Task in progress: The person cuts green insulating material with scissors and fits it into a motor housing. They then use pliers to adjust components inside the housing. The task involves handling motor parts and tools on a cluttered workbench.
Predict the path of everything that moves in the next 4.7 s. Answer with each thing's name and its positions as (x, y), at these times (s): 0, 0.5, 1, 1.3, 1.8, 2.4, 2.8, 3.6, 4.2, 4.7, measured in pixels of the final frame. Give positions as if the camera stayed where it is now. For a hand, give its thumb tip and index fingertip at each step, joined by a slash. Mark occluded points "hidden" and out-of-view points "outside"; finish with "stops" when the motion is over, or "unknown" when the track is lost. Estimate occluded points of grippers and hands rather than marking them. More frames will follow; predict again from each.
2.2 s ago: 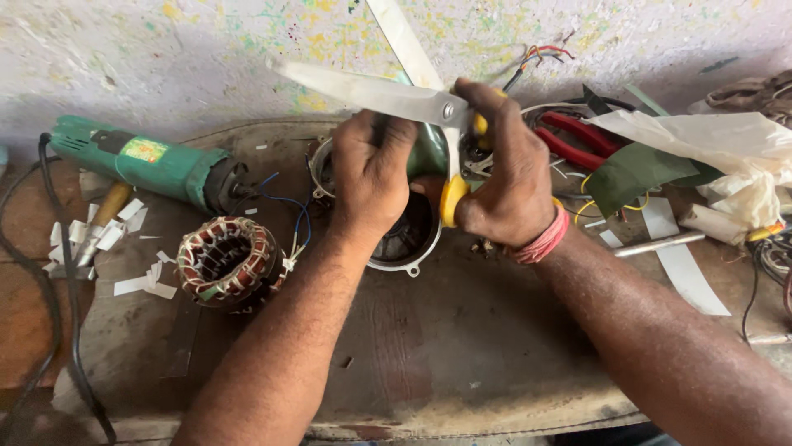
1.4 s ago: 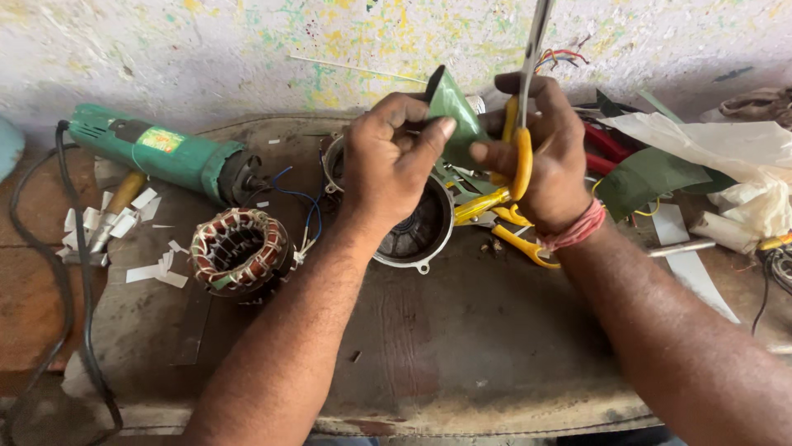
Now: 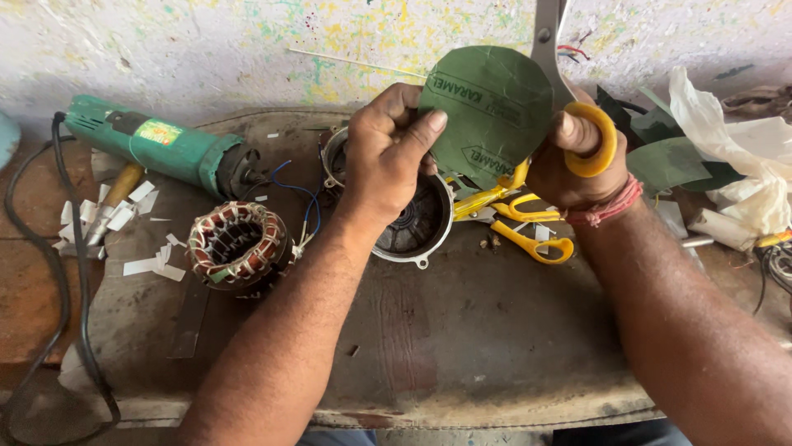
large yellow-handled scissors: (551, 56) (513, 63) (524, 81) (532, 84) (563, 69) (551, 74) (552, 74) (563, 72) (581, 69) (586, 69)
round green insulating sheet: (488, 114) (485, 120) (482, 130) (485, 124) (484, 121) (478, 123) (482, 129) (484, 138) (486, 124) (493, 115)
left hand: (440, 113)/(440, 113) (449, 132)/(448, 124) (460, 137)/(464, 118) (478, 166)/(469, 114) (469, 150)/(465, 99) (472, 149)/(463, 102) (472, 154)/(468, 111) (474, 160)/(474, 118) (496, 157)/(481, 137) (480, 144)/(475, 142)
right hand: (568, 121)/(508, 82) (509, 147)/(486, 95) (482, 145)/(496, 85) (481, 137)/(511, 75) (513, 130)/(531, 62) (501, 134)/(527, 68) (496, 133)/(526, 65) (498, 127)/(537, 64) (510, 119)/(561, 54) (522, 118)/(564, 54)

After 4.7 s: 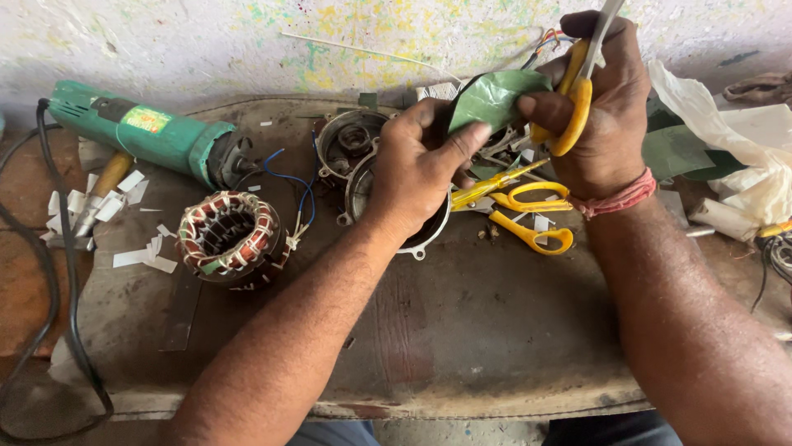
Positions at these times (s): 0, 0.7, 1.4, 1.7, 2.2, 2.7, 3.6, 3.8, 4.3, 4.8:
large yellow-handled scissors: (590, 52) (583, 54) (543, 65) (543, 64) (601, 45) (617, 48) (484, 112) (463, 112) (459, 119) (455, 117)
round green insulating sheet: (493, 102) (488, 107) (481, 102) (479, 103) (491, 99) (501, 105) outside outside (414, 9) (400, 5)
left hand: (480, 132)/(474, 130) (477, 133)/(471, 128) (473, 134)/(465, 124) (472, 135)/(467, 122) (484, 137)/(473, 130) (491, 155)/(485, 135) (379, 40)/(373, 35) (410, 60)/(404, 53) (407, 66)/(403, 63) (399, 60)/(395, 59)
right hand: (523, 104)/(567, 36) (526, 113)/(560, 37) (496, 128)/(527, 45) (487, 131)/(519, 51) (541, 94)/(572, 41) (558, 83)/(588, 32) (473, 188)/(465, 109) (468, 195)/(452, 111) (455, 207)/(448, 116) (452, 205)/(446, 127)

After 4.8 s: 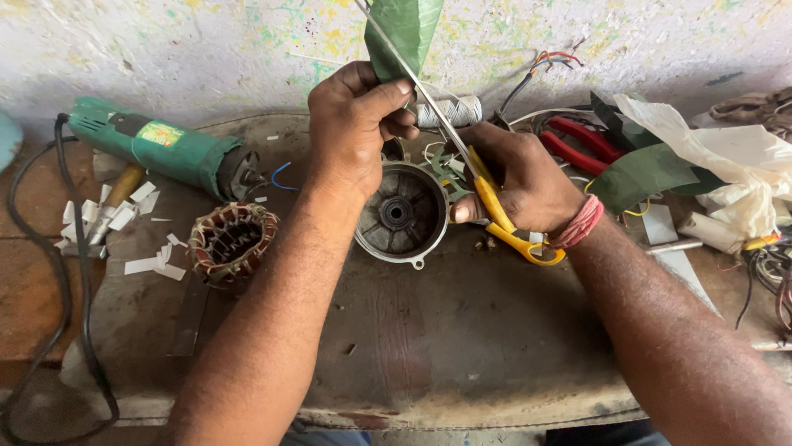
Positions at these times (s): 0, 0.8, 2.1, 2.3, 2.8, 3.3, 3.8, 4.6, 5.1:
round green insulating sheet: (403, 35) (390, 49) (399, 64) (400, 65) (408, 61) (401, 55) (397, 73) (402, 73) (406, 92)
left hand: (402, 85)/(398, 83) (380, 66)/(379, 76) (392, 83)/(391, 81) (389, 80)/(387, 84) (400, 75)/(392, 95) (397, 75)/(399, 85) (390, 80)/(392, 78) (404, 87)/(406, 85) (394, 83)/(395, 88)
right hand: (452, 221)/(446, 146) (456, 230)/(454, 160) (461, 233)/(450, 158) (466, 235)/(463, 167) (461, 230)/(447, 145) (459, 230)/(449, 147) (466, 232)/(459, 152) (454, 229)/(457, 142) (462, 232)/(460, 147)

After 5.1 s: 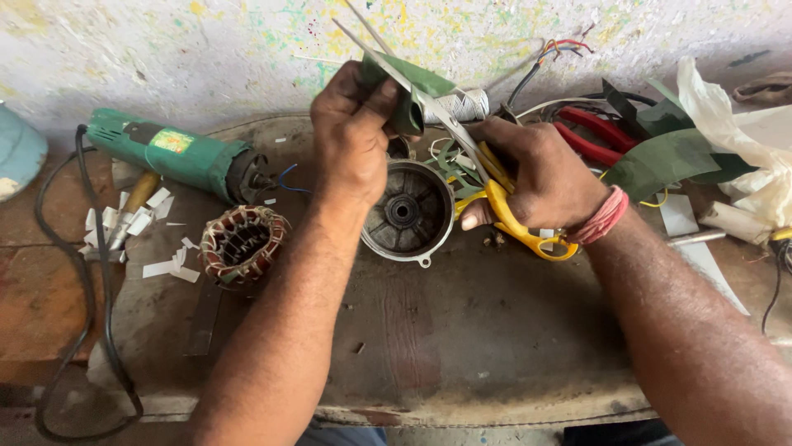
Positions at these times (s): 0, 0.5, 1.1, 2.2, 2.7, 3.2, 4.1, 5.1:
large yellow-handled scissors: (463, 139) (470, 142) (534, 230) (606, 208) (600, 220) (602, 224) (607, 240) (607, 240)
round green insulating sheet: (405, 89) (413, 93) (512, 185) (452, 239) (418, 212) (409, 217) (425, 199) (410, 199)
left hand: (393, 81)/(394, 85) (405, 85)/(405, 93) (492, 168)/(501, 163) (460, 216)/(462, 211) (422, 212)/(410, 201) (408, 196)/(400, 166) (392, 204)/(414, 168) (377, 209)/(382, 197)
right hand: (464, 228)/(462, 142) (463, 232)/(474, 144) (515, 319)/(531, 230) (599, 286)/(648, 214) (622, 298)/(630, 257) (612, 299)/(616, 287) (435, 234)/(440, 205) (435, 242)/(446, 226)

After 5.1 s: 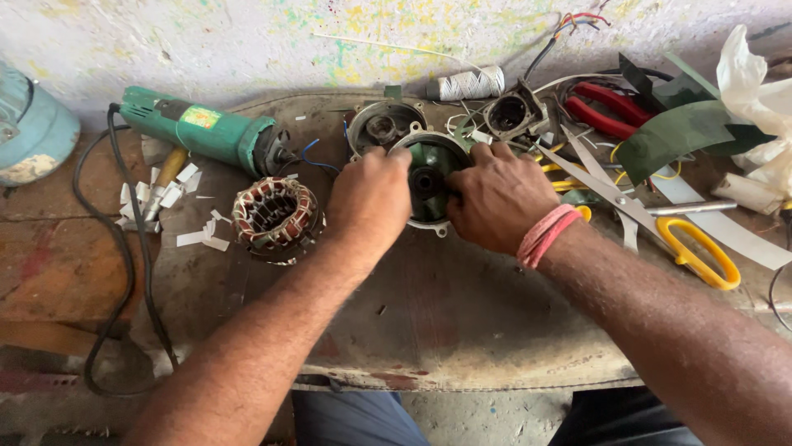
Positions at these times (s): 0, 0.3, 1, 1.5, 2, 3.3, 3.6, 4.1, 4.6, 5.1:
round green insulating sheet: (428, 166) (429, 171) (431, 168) (432, 165) (430, 167) (456, 211) (456, 212) (451, 206) stops
round metal motor housing: (428, 180) (429, 182) (431, 178) (431, 174) (430, 180) (454, 207) (453, 210) (448, 210) (452, 208) (451, 216)
left hand: (396, 177)/(401, 166) (402, 177)/(400, 179) (397, 193)/(402, 179) (397, 192)/(405, 176) (401, 189)/(405, 176) (441, 164)/(432, 142) (437, 167)/(431, 133) (430, 172)/(435, 147) (425, 173)/(428, 149) (425, 187)/(426, 145)
right hand: (453, 206)/(464, 192) (440, 223)/(460, 193) (454, 259)/(428, 211) (449, 254)/(436, 226) (439, 246)/(428, 215) (463, 181)/(469, 163) (468, 172)/(473, 161) (470, 173)/(477, 165) (468, 173)/(483, 159) (457, 175)/(476, 165)

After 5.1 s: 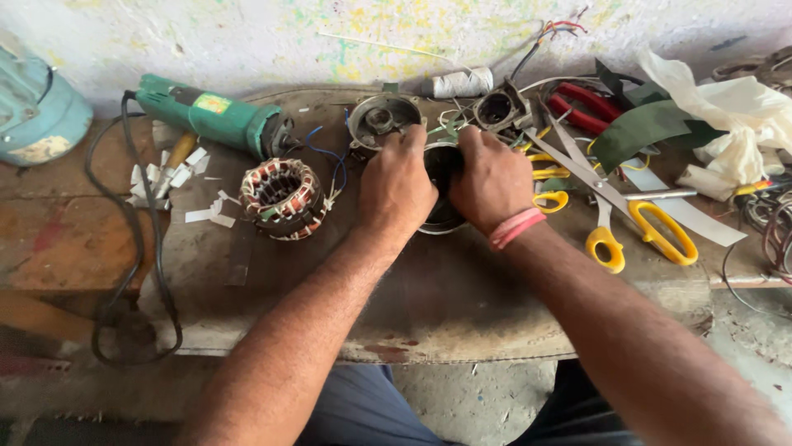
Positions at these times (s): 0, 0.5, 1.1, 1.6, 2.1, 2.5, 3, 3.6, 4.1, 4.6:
round green insulating sheet: (443, 186) (434, 178) (427, 170) (427, 174) (432, 181) (439, 187) (429, 181) (427, 183) stops
yellow screwdriver: (499, 145) (499, 145) (499, 145) (499, 145) (499, 145) (498, 170) (542, 157) (504, 169) (498, 197) (526, 187)
left hand: (418, 168)/(420, 129) (406, 184)/(397, 152) (403, 188)/(394, 152) (406, 189)/(395, 153) (432, 183)/(403, 137) (433, 175)/(397, 168) (419, 174)/(400, 145) (417, 170)/(399, 150) (413, 167)/(401, 152) (396, 165)/(397, 151)
right hand: (447, 157)/(465, 147) (469, 246)/(451, 215) (452, 231)/(447, 218) (446, 234)/(444, 220) (536, 165)/(516, 134) (515, 172)/(501, 151) (541, 201)/(563, 170) (497, 215)/(492, 191) (483, 226)/(480, 210) (505, 214)/(502, 198)

